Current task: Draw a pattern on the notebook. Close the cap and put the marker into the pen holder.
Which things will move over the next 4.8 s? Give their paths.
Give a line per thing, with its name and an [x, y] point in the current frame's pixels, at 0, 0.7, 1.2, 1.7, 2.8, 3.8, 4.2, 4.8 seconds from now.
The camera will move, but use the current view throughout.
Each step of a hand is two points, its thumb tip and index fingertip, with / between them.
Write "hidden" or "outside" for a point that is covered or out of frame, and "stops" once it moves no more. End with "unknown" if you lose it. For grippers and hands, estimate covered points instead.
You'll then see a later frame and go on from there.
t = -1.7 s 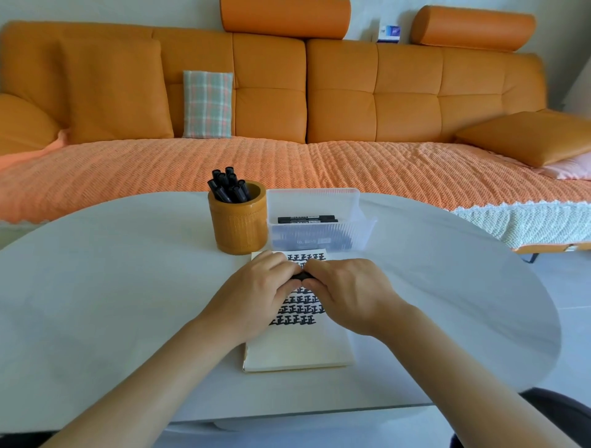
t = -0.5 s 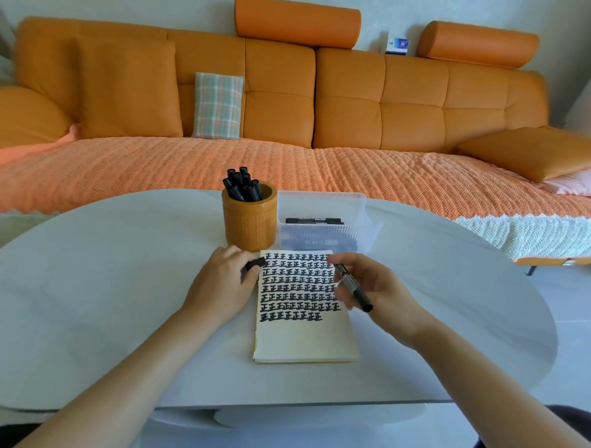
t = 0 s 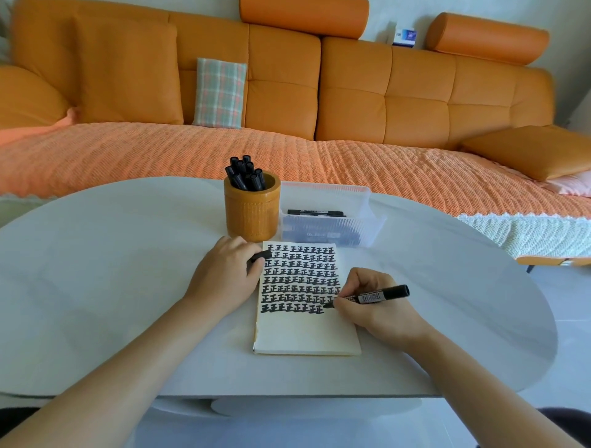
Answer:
black marker: [374, 297] [374, 299] [373, 301] [374, 300] [334, 245] [319, 270] [297, 209] [264, 136]
black marker cap: [261, 256] [262, 255] [261, 256] [262, 256] [284, 252] [311, 273] [285, 206] [270, 117]
left hand: [261, 254]/[261, 253] [259, 256]/[259, 256] [258, 257]/[257, 256] [259, 256]/[258, 254] [284, 259]/[290, 244] [298, 245]/[301, 243] [239, 184]/[222, 152] [238, 176]/[228, 151]
right hand: [334, 301]/[347, 304] [338, 303]/[352, 305] [339, 306]/[351, 308] [336, 307]/[349, 309] [343, 256]/[340, 246] [302, 276]/[337, 282] [284, 208]/[316, 225] [266, 131]/[264, 119]

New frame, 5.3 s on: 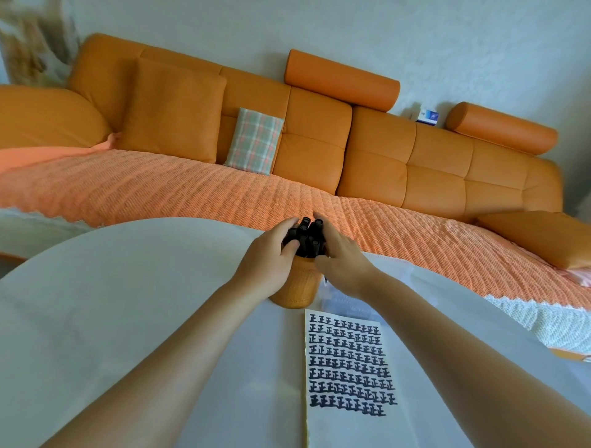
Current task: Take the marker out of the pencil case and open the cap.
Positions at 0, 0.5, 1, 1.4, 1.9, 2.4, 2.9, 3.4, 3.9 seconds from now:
black marker: [317, 233] [323, 222] hidden hidden hidden hidden hidden hidden hidden
black marker: hidden hidden hidden hidden [343, 284] [343, 279] [372, 311] [358, 352] [373, 356]
black marker cap: hidden hidden hidden hidden hidden [337, 277] [360, 282] [338, 349] [361, 353]
left hand: [294, 237]/[295, 212] [296, 231]/[295, 206] [305, 261]/[300, 225] [310, 268]/[282, 225] [288, 323]/[281, 319] [291, 323]/[286, 316] [298, 319]/[296, 314] [345, 350]/[348, 325] [366, 360]/[361, 349]
right hand: [317, 256]/[307, 219] [319, 231]/[310, 228] [302, 227]/[292, 207] [361, 260]/[341, 266] [358, 282]/[342, 274] [353, 283]/[345, 274] [357, 301]/[351, 305] [382, 353]/[378, 354] [375, 367]/[365, 347]

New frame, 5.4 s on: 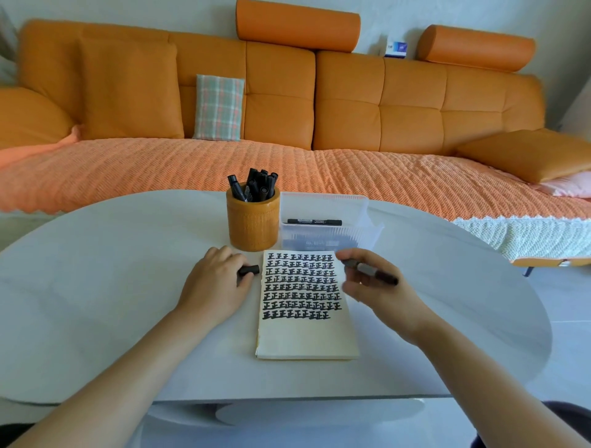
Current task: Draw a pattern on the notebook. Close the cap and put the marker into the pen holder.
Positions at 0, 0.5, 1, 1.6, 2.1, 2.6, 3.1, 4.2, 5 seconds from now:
black marker: [371, 271] [377, 303] [376, 306] [380, 306] [378, 308] [390, 293] [339, 276] [309, 270] [307, 254]
black marker cap: [248, 270] [257, 267] [263, 268] [263, 269] [263, 268] [263, 268] [279, 256] [288, 268] [290, 252]
left hand: [250, 272]/[247, 268] [259, 268]/[257, 266] [264, 270]/[261, 269] [264, 271]/[260, 270] [264, 271]/[261, 270] [265, 271]/[262, 270] [280, 264]/[280, 252] [291, 269]/[294, 262] [288, 248]/[290, 234]
right hand: [346, 283]/[335, 263] [340, 307]/[355, 311] [339, 309]/[356, 313] [345, 312]/[358, 314] [341, 314]/[354, 317] [351, 295]/[365, 298] [347, 261]/[321, 252] [315, 273]/[307, 264] [309, 256]/[300, 252]

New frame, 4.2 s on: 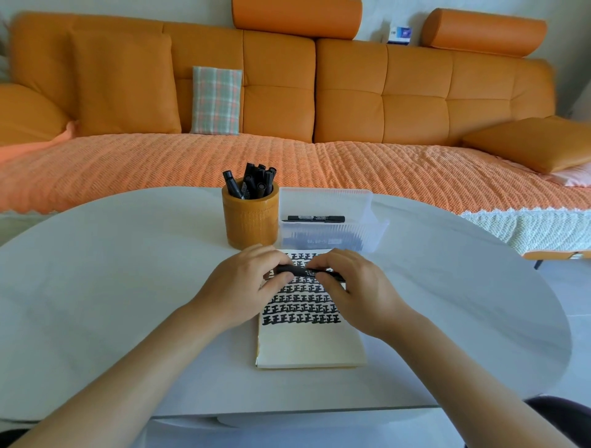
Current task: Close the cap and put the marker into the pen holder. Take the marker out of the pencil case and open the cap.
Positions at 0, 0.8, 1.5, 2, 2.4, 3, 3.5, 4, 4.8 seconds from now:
black marker: [310, 272] [308, 255] [263, 159] [256, 175] hidden hidden hidden hidden hidden
black marker cap: [288, 270] [290, 253] [271, 143] hidden hidden hidden hidden hidden hidden
black marker: hidden hidden hidden [300, 219] [300, 219] [297, 203] [309, 253] [320, 256] [314, 272]
black marker cap: hidden hidden hidden hidden hidden hidden [305, 287] [290, 264] [306, 272]
left hand: [291, 271]/[294, 264] [287, 249]/[290, 233] [233, 188]/[226, 160] [236, 198]/[222, 162] [256, 254]/[259, 252] [258, 260]/[262, 255] [280, 261]/[283, 251] [292, 269]/[299, 256] [311, 278]/[310, 269]
right hand: [316, 275]/[308, 265] [310, 257]/[300, 252] [268, 160]/[270, 145] [303, 190]/[291, 195] [322, 216]/[311, 217] [315, 200]/[307, 203] [309, 261]/[309, 260] [329, 255]/[328, 246] [318, 271]/[321, 279]

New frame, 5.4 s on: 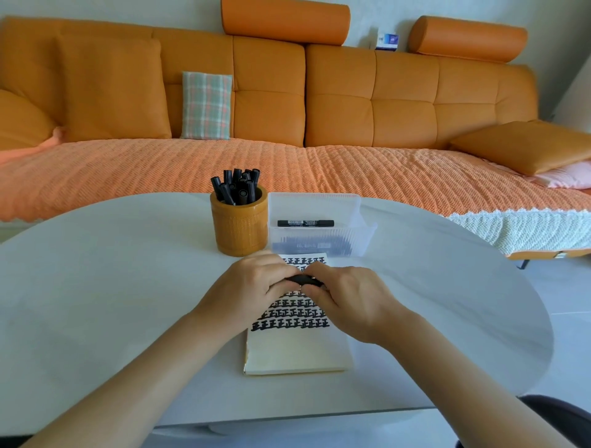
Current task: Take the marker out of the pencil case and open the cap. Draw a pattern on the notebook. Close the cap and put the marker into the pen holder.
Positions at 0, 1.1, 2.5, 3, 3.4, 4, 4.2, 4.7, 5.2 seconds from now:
black marker: [306, 280] [379, 307] [379, 312] [386, 297] [342, 280] [320, 270] [311, 278] [304, 274] [297, 217]
black marker cap: [295, 279] [253, 276] [253, 276] [252, 276] [271, 265] [278, 267] [286, 276] [290, 274] [285, 199]
left hand: [300, 284]/[301, 275] [254, 276]/[251, 276] [254, 277]/[250, 277] [254, 277]/[251, 275] [272, 271]/[274, 261] [280, 274]/[282, 262] [287, 281]/[291, 269] [286, 277]/[287, 270] [237, 220]/[231, 202]
right hand: [301, 285]/[305, 278] [339, 311]/[355, 318] [341, 318]/[357, 324] [346, 299]/[355, 300] [352, 269]/[326, 252] [320, 273]/[314, 266] [312, 281]/[307, 273] [306, 278]/[304, 287] [297, 214]/[293, 215]

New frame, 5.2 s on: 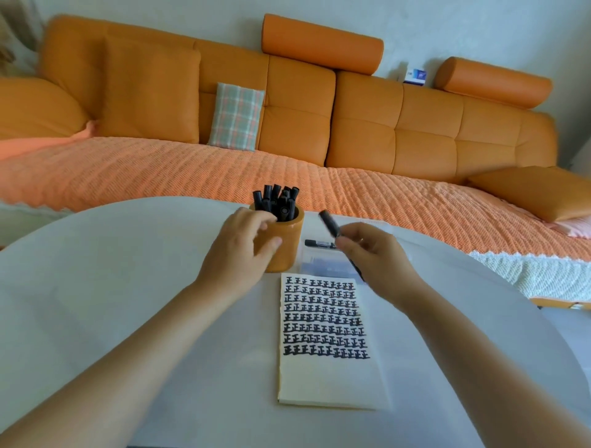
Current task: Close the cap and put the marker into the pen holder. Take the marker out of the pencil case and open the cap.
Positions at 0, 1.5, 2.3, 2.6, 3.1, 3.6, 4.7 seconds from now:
black marker: [322, 244] [322, 244] [355, 245] [346, 285] [335, 301] [324, 305] [327, 316]
black marker cap: hidden hidden [327, 257] [317, 286] [317, 298] [326, 307] [283, 299]
left hand: [278, 237]/[274, 218] [271, 233]/[251, 205] [292, 258]/[288, 242] [314, 289]/[320, 265] [315, 299]/[316, 291] [333, 313]/[328, 303] [284, 302]/[284, 298]
right hand: [339, 238]/[335, 239] [345, 239]/[330, 239] [347, 250]/[346, 247] [351, 288]/[341, 282] [351, 309]/[341, 294] [339, 309]/[340, 315] [353, 322]/[322, 288]

